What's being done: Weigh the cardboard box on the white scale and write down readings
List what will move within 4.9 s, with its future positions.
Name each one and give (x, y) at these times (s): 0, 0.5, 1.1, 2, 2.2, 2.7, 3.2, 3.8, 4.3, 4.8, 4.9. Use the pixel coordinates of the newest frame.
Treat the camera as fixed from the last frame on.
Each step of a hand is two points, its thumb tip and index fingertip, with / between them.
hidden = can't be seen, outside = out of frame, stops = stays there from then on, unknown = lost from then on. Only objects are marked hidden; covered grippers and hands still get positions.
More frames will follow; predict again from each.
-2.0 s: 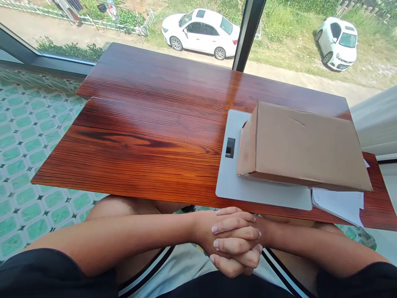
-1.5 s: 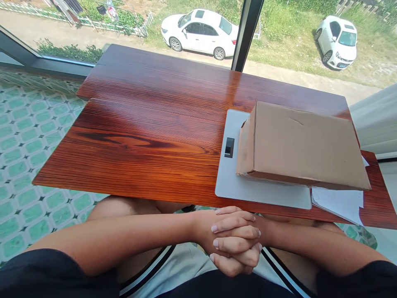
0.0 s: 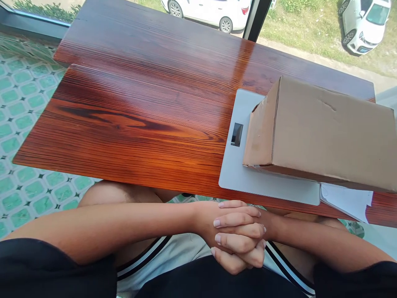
brown cardboard box: (319, 134) (319, 134) (319, 134) (319, 134) (319, 134) (319, 134) (319, 134) (319, 134) (319, 134) (309, 142) (308, 142)
left hand: (219, 212)/(215, 223) (227, 205)/(230, 216) (220, 198)/(249, 206) (218, 195)/(239, 201) (220, 192)/(232, 194) (232, 189)/(247, 174) (323, 295)/(319, 255) outside unknown
right hand: (255, 212)/(261, 219) (255, 212)/(261, 220) (253, 208)/(264, 218) (253, 212)/(265, 216) (251, 205)/(258, 210) (244, 203)/(245, 194) (237, 248)/(233, 221) (338, 272)/(312, 192) outside outside/(373, 144) outside/(366, 146)

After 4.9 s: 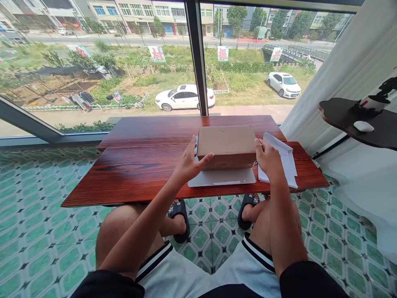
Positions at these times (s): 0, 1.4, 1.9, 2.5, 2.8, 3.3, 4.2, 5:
brown cardboard box: (226, 147) (219, 143) (201, 140) (175, 138) (161, 138) (157, 143) (157, 149) (157, 149)
left hand: (212, 153)/(196, 135) (204, 152)/(191, 131) (183, 149)/(171, 125) (149, 139)/(145, 123) (132, 135)/(127, 126) (131, 139)/(124, 131) (135, 148)/(129, 141) (143, 139)/(135, 124)
right hand: (256, 141)/(255, 141) (248, 139)/(248, 151) (229, 138)/(233, 150) (199, 138)/(209, 151) (175, 145)/(190, 150) (170, 151)/(183, 151) (166, 156)/(177, 152) (189, 148)/(192, 145)

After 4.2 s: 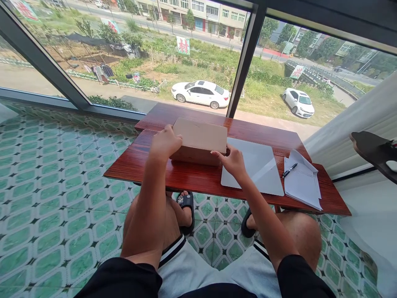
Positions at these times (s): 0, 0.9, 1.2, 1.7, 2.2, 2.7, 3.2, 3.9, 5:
black pen: (290, 170) (290, 170) (290, 170) (290, 170) (290, 170) (290, 170) (295, 174) (297, 167) (319, 171)
left hand: (182, 137)/(175, 129) (198, 131)/(192, 115) (239, 148)/(243, 137) (267, 186)/(271, 184) (274, 203)/(280, 205) (297, 214)/(300, 214) (294, 211)/(302, 212) (289, 218)/(302, 217) (289, 218)/(301, 215)
right hand: (212, 151)/(217, 149) (233, 148)/(232, 145) (257, 148)/(248, 149) (272, 159)/(264, 162) (288, 159)/(285, 161) (298, 169)/(291, 161) (298, 167)/(291, 166) (303, 169)/(300, 162) (304, 165)/(302, 171)

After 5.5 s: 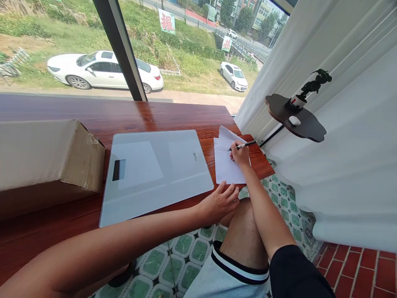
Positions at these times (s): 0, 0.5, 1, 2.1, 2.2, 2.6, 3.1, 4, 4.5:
black pen: (243, 146) (243, 146) (242, 146) (218, 154) (215, 155) (212, 158) (210, 156) stops
left hand: (229, 207)/(238, 198) (228, 206)/(239, 198) (229, 206)/(239, 197) (228, 205)/(236, 198) (227, 205)/(236, 198) (225, 208)/(232, 201) (189, 210)/(202, 199) outside unknown
right hand: (232, 143)/(232, 150) (233, 143)/(232, 150) (232, 143)/(232, 150) (220, 144)/(212, 142) (218, 145)/(209, 142) (214, 148)/(206, 144) (213, 144)/(206, 141) (208, 140)/(203, 141) (56, 161)/(82, 132)

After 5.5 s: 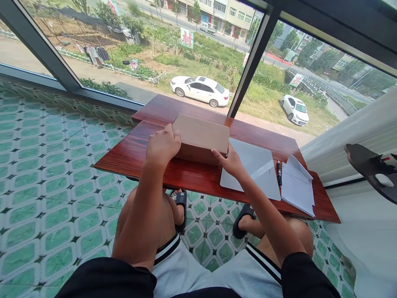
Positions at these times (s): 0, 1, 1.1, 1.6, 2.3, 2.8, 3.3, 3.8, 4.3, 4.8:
brown cardboard box: (200, 140) (222, 137) (226, 138) (249, 143) (265, 147) (268, 152) (269, 156) stops
left hand: (177, 132)/(173, 131) (203, 135)/(187, 116) (207, 136)/(194, 116) (233, 149)/(220, 127) (246, 155)/(243, 136) (249, 158)/(250, 141) (249, 162)/(249, 144) (250, 165)/(248, 146) (245, 168)/(240, 141) (246, 167)/(242, 143)
right hand: (213, 149)/(218, 141) (238, 153)/(240, 142) (243, 154)/(245, 142) (264, 161)/(268, 148) (277, 161)/(281, 147) (280, 165)/(284, 154) (280, 168)/(284, 156) (275, 179)/(284, 158) (274, 177)/(283, 158) (273, 176)/(282, 158)

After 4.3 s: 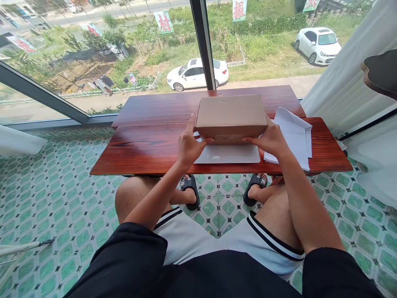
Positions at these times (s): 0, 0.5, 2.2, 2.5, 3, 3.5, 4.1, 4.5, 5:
left hand: (211, 140)/(194, 113) (212, 139)/(196, 114) (182, 166)/(182, 170) (190, 167)/(189, 174) (189, 175)/(191, 184) (190, 177)/(191, 182) (187, 176)/(183, 180) (179, 172)/(178, 174) (185, 175)/(184, 181)
right hand: (243, 140)/(253, 114) (242, 140)/(253, 115) (200, 163)/(202, 161) (206, 163)/(208, 163) (205, 168)/(207, 166) (206, 169)/(206, 170) unknown

